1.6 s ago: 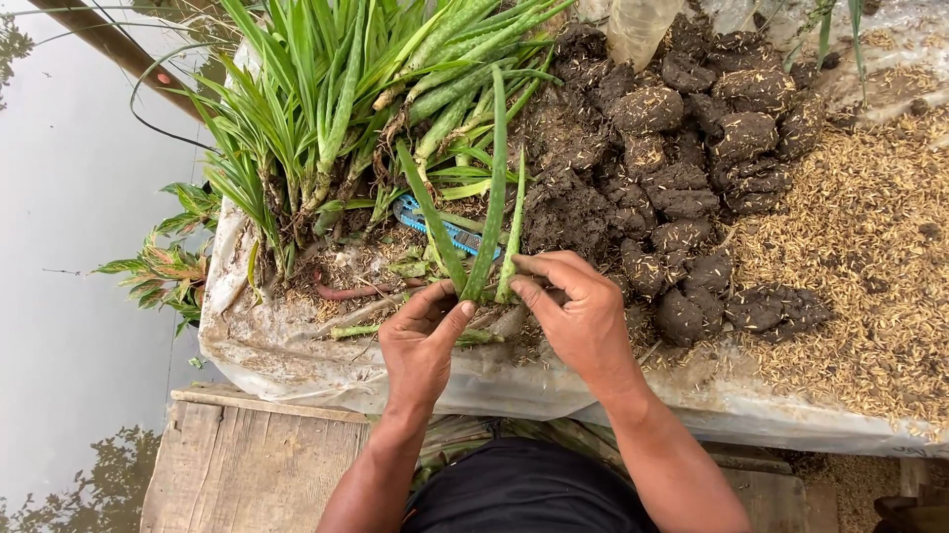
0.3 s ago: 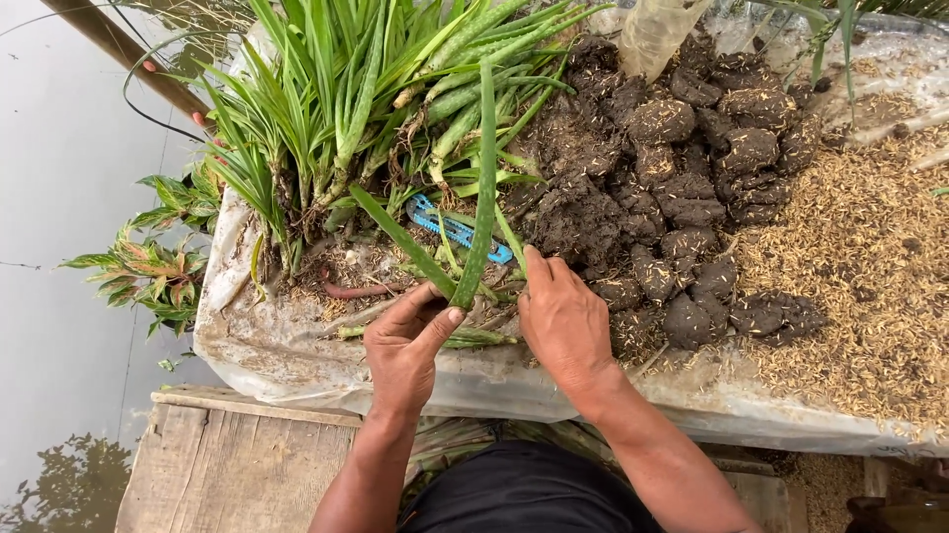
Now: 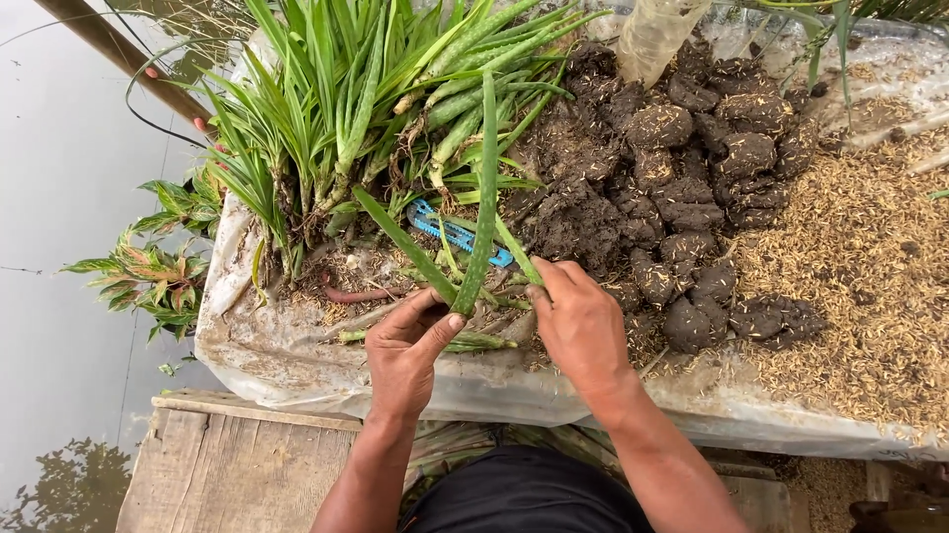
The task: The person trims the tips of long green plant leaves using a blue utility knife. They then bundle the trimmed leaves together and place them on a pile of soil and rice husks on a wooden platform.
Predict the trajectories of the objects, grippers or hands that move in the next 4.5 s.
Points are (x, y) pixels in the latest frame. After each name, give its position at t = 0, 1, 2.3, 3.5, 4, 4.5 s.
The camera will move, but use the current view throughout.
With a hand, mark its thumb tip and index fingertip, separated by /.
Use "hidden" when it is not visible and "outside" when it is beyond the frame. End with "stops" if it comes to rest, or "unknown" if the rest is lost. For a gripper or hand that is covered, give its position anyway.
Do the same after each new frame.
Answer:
bunch of three aloe leaves: (479, 259) (512, 274) (486, 254) (503, 262) (508, 260) (498, 262)
left hand: (467, 322)/(453, 295) (501, 327)/(465, 288) (489, 311)/(477, 277) (502, 310)/(489, 275) (509, 315)/(498, 281) (502, 312)/(489, 285)
right hand: (534, 289)/(535, 260) (521, 313)/(516, 278) (516, 320)/(514, 298) (522, 311)/(532, 298) (522, 303)/(525, 276) (516, 298)/(513, 288)

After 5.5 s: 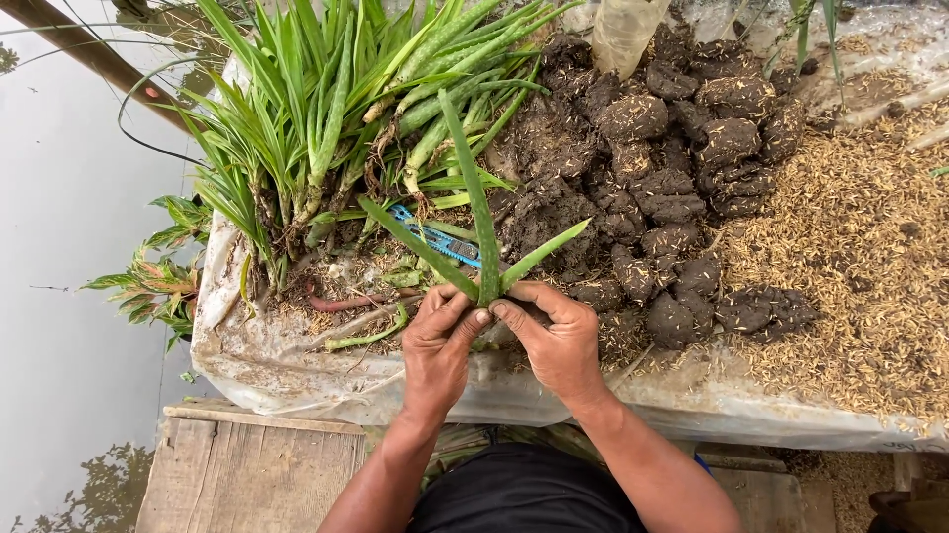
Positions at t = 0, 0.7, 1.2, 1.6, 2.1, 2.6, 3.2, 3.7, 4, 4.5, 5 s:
bunch of three aloe leaves: (488, 258) (485, 257) (495, 226) (495, 207) (500, 206) (508, 218) (479, 214) (488, 219) (517, 225) stops
left hand: (489, 314)/(480, 281) (489, 312)/(488, 281) (496, 290)/(489, 260) (501, 274)/(493, 243) (503, 274)/(492, 245) (507, 281)/(501, 254) (491, 280)/(485, 250) (493, 291)/(488, 264) (500, 292)/(496, 263) (500, 289)/(495, 261) (509, 288)/(501, 257)
right hand: (492, 308)/(499, 299) (497, 301)/(501, 290) (498, 287)/(504, 262) (519, 263)/(516, 243) (525, 255)/(520, 244) (528, 260)/(524, 251) (509, 297)/(514, 243) (517, 295)/(508, 254) (523, 269)/(519, 252) (532, 265)/(528, 262) (534, 270)/(525, 263)

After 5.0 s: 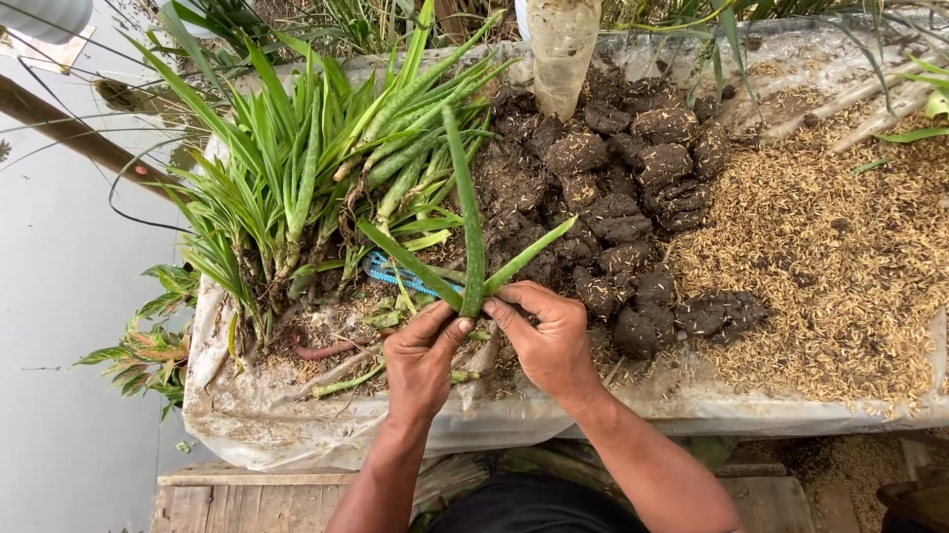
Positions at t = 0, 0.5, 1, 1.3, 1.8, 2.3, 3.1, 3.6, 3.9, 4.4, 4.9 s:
bunch of three aloe leaves: (474, 264) (470, 256) (470, 257) (462, 243) (441, 210) (447, 126) (451, 132) stops
dark soil clump: (676, 204) (676, 204) (676, 204) (676, 204) (676, 204) (676, 204) (676, 204) (676, 204) (704, 210) (717, 212) (702, 226)
left hand: (474, 323)/(464, 295) (474, 321)/(461, 293) (468, 318)/(462, 290) (462, 306)/(452, 279) (448, 280)/(433, 252) (453, 207)/(442, 174) (459, 206)/(453, 179) stops
right hand: (491, 303)/(482, 298) (472, 314)/(476, 288) (470, 306)/(470, 295) (477, 304)/(489, 267) (499, 296)/(495, 263) (456, 511)/(460, 497) (647, 273)/(668, 216) (728, 218)/(748, 165) (705, 218)/(716, 183) (738, 197)/(732, 173) (690, 243)/(714, 201)

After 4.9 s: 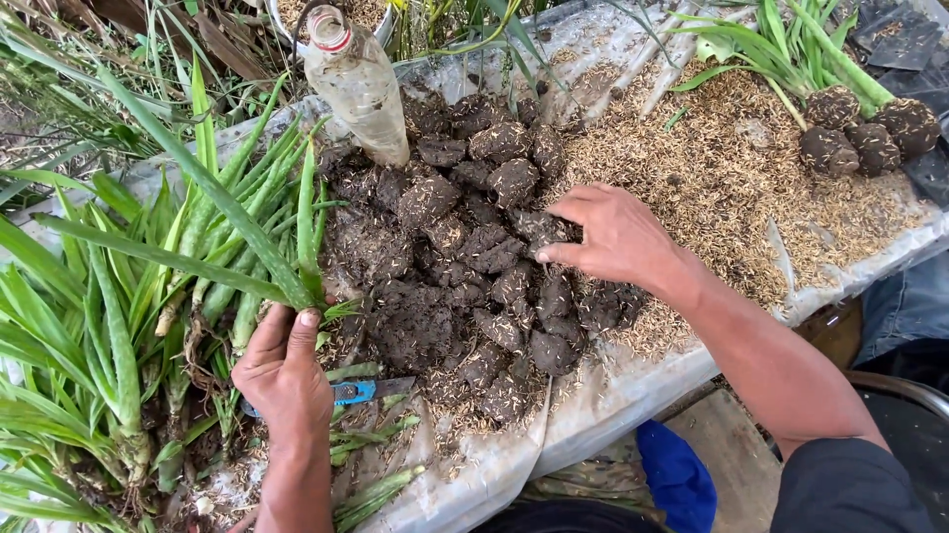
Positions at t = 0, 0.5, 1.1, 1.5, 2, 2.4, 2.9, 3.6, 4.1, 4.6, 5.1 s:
bunch of three aloe leaves: (264, 249) (272, 248) (274, 240) (282, 232) (278, 239) (281, 240) (279, 235) (290, 232) (296, 232) stops
dark soil clump: (546, 231) (487, 242) (512, 204) (513, 198) (518, 196) (558, 166) hidden hidden hidden (513, 248) (503, 253)
left hand: (310, 319)/(286, 291) (316, 314)/(295, 288) (324, 317)/(299, 288) (330, 308)/(309, 277) (326, 309)/(304, 279) (328, 308)/(305, 276) (330, 306)/(307, 276) (330, 308)/(305, 276) (329, 300)/(308, 273) stops
right hand: (545, 257)/(547, 210) (486, 246)/(480, 224) (517, 230)/(486, 171) (498, 200)/(480, 166) (518, 194)/(481, 164) (544, 172)/(546, 150) (492, 230)/(479, 218) (505, 200)/(491, 179) (510, 224)/(499, 194) (527, 233)/(510, 199) (505, 272)/(495, 235)

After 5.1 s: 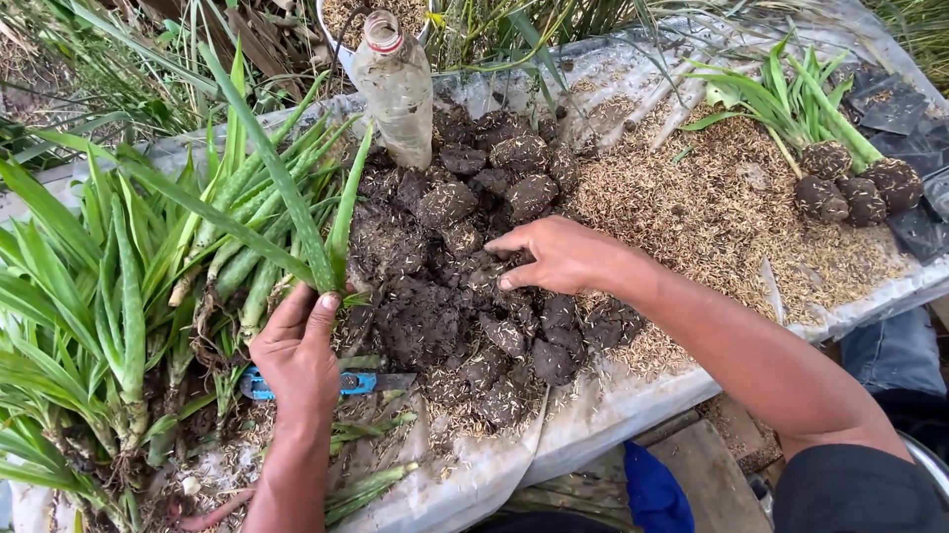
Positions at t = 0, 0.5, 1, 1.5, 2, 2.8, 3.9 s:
dark soil clump: (501, 269) (490, 275) (491, 286) (482, 280) (466, 279) (474, 275) (461, 292)
right hand: (503, 288)/(494, 251) (497, 280)/(494, 249) (510, 302)/(505, 262) (507, 280)/(491, 251) (483, 259)/(473, 246) (494, 288)/(480, 252) (486, 298)/(464, 269)

